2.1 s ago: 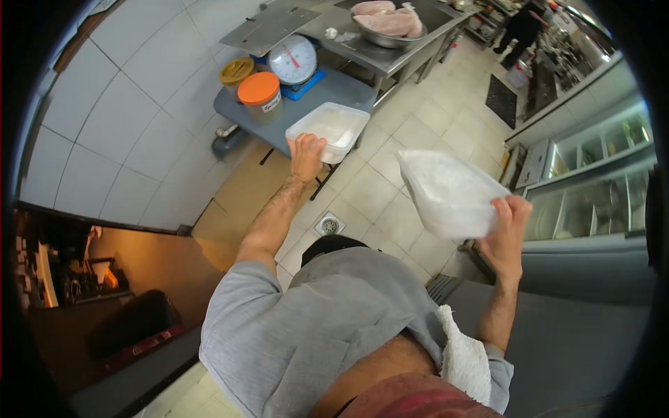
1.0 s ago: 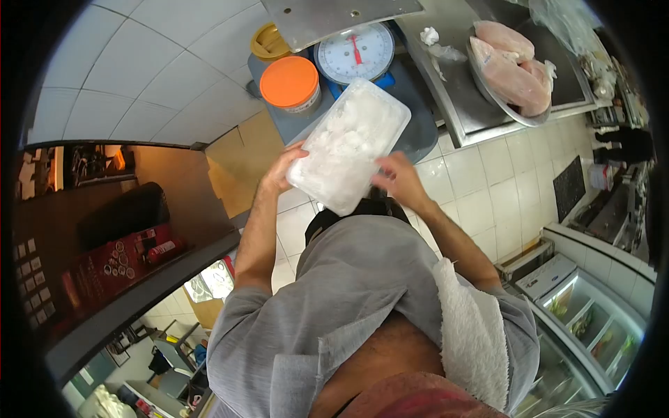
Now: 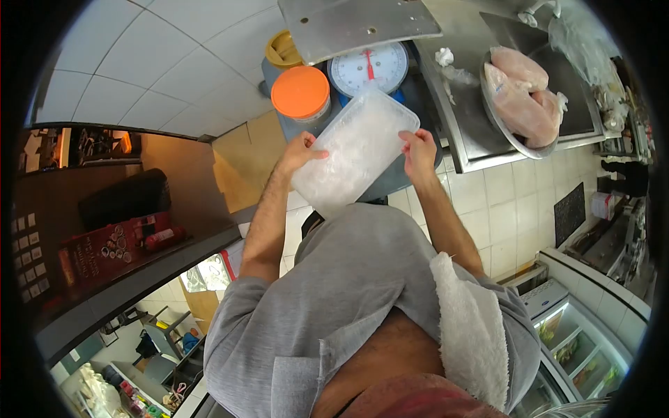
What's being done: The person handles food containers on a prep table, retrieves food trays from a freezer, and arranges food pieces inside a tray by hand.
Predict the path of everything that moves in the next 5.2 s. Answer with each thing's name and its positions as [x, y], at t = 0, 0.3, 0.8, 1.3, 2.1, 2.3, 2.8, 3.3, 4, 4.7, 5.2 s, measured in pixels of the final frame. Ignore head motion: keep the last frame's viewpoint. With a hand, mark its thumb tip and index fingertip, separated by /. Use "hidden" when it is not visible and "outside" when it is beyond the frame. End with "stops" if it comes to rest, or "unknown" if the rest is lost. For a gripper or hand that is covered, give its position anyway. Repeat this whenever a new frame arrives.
plastic container of floured food pieces: [353, 153] [354, 145] [353, 156] [351, 157] [350, 160] [329, 174] [280, 227] [326, 179] [350, 159] [359, 156] [358, 156]
translucent rectangular plastic lid: [354, 150] [356, 143] [371, 40] [363, 34] [364, 41] stops
left hand: [326, 156]/[315, 144] [315, 158]/[307, 150] [301, 168]/[290, 160] [312, 187]/[292, 182] [296, 178]/[291, 179] [269, 191]/[269, 193] [231, 255]/[231, 257] [275, 207]/[272, 212] [329, 176]/[321, 161] [346, 169]/[330, 146] [344, 166]/[329, 147]
right hand: [401, 134]/[411, 131] [401, 129]/[403, 117] [438, 39]/[439, 35] [435, 42]/[428, 45] [402, 132]/[414, 141] [381, 154]/[394, 159] [325, 212]/[327, 202] [379, 154]/[383, 152] [413, 140]/[418, 126] [412, 148]/[412, 137] [411, 147]/[409, 137]

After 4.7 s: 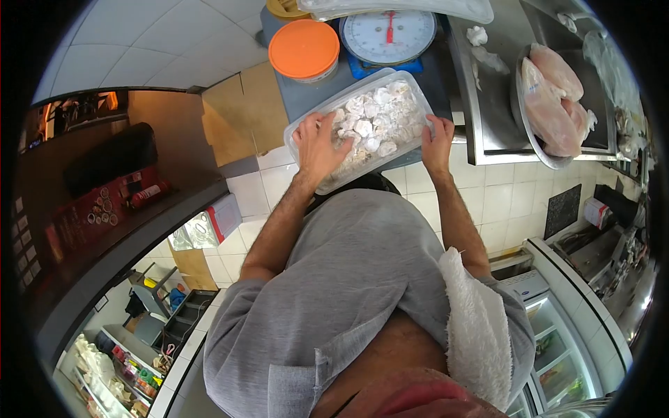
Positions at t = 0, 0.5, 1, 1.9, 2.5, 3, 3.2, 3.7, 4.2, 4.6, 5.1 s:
plastic container of floured food pieces: [366, 130] [365, 129] [365, 128] [366, 128] [365, 128] [365, 128] [365, 128] [377, 136] [482, 254] [482, 254] [407, 152]
translucent rectangular plastic lid: [397, 6] [397, 6] [397, 6] [397, 6] [397, 6] [397, 6] [397, 6] [397, 6] outside [415, 122] [371, 131]
left hand: [350, 142]/[334, 115] [348, 139]/[333, 116] [351, 131]/[348, 114] [371, 144]/[367, 125] [371, 145]/[367, 125] [371, 145]/[367, 125] [371, 145]/[368, 125] [307, 26]/[287, 22] outside/[283, 6] [277, 137]/[277, 129] [304, 172]/[300, 171]
right hand: [426, 128]/[428, 116] [425, 126]/[425, 115] [425, 126]/[425, 115] [388, 147]/[387, 125] [387, 147]/[387, 125] [388, 147]/[387, 125] [388, 146]/[387, 124] [418, 117]/[432, 98] [449, 62]/[461, 52] [486, 89]/[474, 68] [403, 74]/[403, 66]

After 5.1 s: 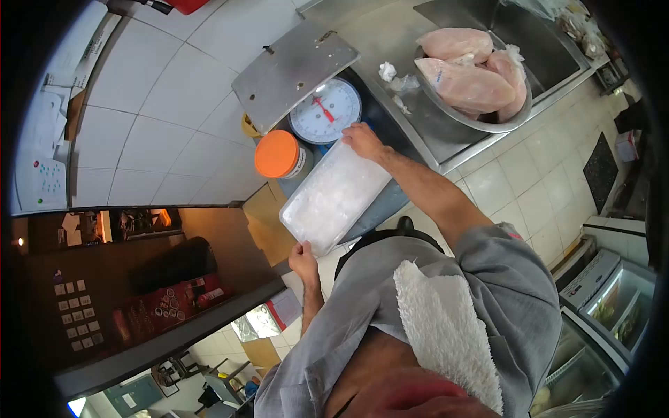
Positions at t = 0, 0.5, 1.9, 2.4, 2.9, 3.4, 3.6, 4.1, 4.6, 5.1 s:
lidded plastic container of beige food: hidden hidden [336, 206] [337, 197] [326, 211] [272, 240] [263, 241] [298, 235] [362, 272] [387, 330]
plastic container of floured food pieces: [338, 196] [337, 192] [395, 314] [430, 315] [416, 295] [375, 253] [363, 238] [369, 227] [391, 288] [353, 411]
translucent rectangular plastic lid: [336, 194] [336, 192] [400, 297] [431, 307] [418, 291] [381, 247] [371, 231] [375, 216] [397, 275] [356, 410]
left hand: [305, 243]/[304, 244] [314, 244]/[312, 244] [326, 235]/[336, 234] [313, 229]/[300, 233] [292, 232]/[297, 225] [242, 257]/[246, 250] [233, 263]/[238, 254] [252, 250]/[256, 240] [317, 236]/[329, 223] [355, 318]/[374, 313]
right hand: [345, 140]/[344, 135] [356, 148]/[360, 144] [438, 315]/[450, 297] [459, 336]/[467, 321] [444, 332]/[455, 320] [419, 277]/[429, 266] [415, 250]/[421, 239] [409, 213]/[410, 206] [409, 310]/[417, 299] outside

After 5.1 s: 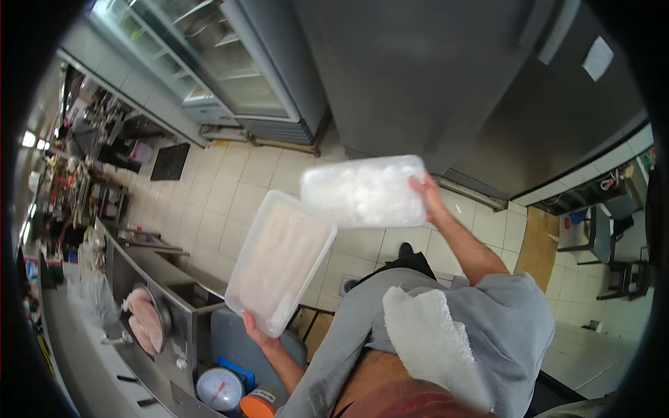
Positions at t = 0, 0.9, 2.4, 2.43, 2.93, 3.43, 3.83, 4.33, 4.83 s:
lidded plastic container of beige food: [280, 261] [462, 194] [587, 170] [593, 167] hidden hidden hidden hidden hidden
plastic container of floured food pieces: [364, 193] [465, 171] [581, 133] [590, 125] hidden hidden hidden hidden hidden
translucent rectangular plastic lid: [364, 191] [466, 169] [582, 132] [590, 124] hidden hidden hidden hidden hidden
left hand: [249, 311]/[249, 297] [400, 201]/[407, 193] [532, 134]/[530, 126] [543, 127]/[541, 119] unknown
right hand: [413, 178]/[410, 171] [509, 121]/[496, 122] [610, 160]/[612, 153] [615, 152]/[619, 146] unknown

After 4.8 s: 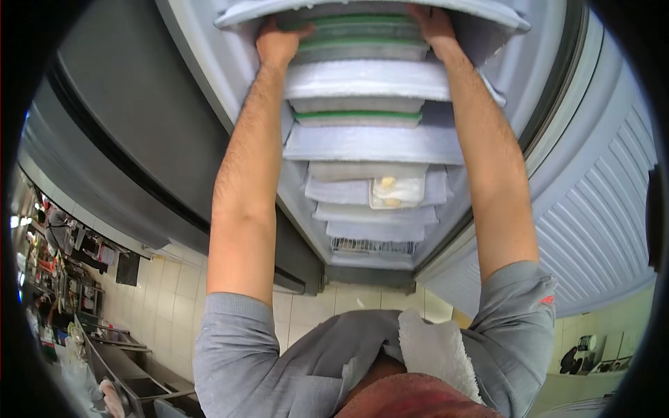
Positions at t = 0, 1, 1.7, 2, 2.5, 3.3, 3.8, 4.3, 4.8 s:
pink square lid: hidden [347, 10] [388, 60] [382, 105] [207, 374] outside outside outside outside
clear square tray of seaweed-wrapped dumplings: hidden [342, 24] [391, 116] [369, 187] outside outside [189, 417] outside outside
left hand: [310, 24]/[279, 16] [247, 20]/[253, 28] [263, 51]/[279, 53] [226, 104]/[256, 90] outside/[163, 383] outside outside outside outside
right hand: [410, 5]/[425, 0] [445, 5]/[446, 5] [508, 65]/[494, 51] [549, 127]/[535, 100] [403, 365]/[410, 325] [167, 399]/[165, 394] [159, 406]/[160, 405] [139, 404]/[141, 405] [153, 408]/[154, 408]

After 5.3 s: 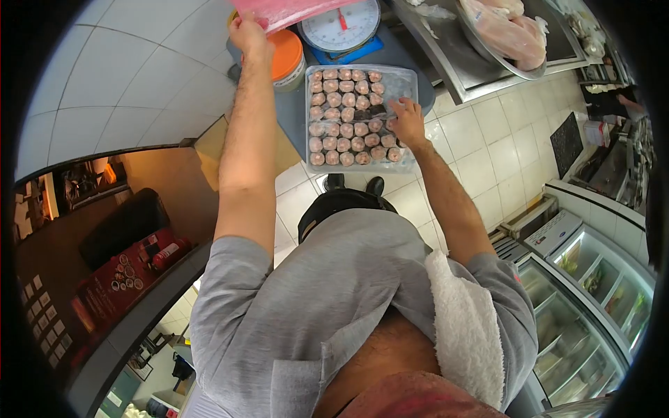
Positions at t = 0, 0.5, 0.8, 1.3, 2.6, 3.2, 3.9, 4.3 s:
left hand: [247, 12]/[249, 13] [368, 134]/[371, 126] [387, 140]/[398, 125] [379, 147]/[391, 131] [391, 167]/[393, 161] [344, 156]/[346, 146] [312, 148]/[317, 137] [333, 155]/[337, 148]
right hand: [394, 119]/[392, 102] [406, 124]/[405, 109] [404, 127]/[399, 111] [407, 137]/[400, 120] [409, 151]/[406, 142] [402, 140]/[401, 129] [418, 149]/[420, 137] [425, 156]/[427, 144]

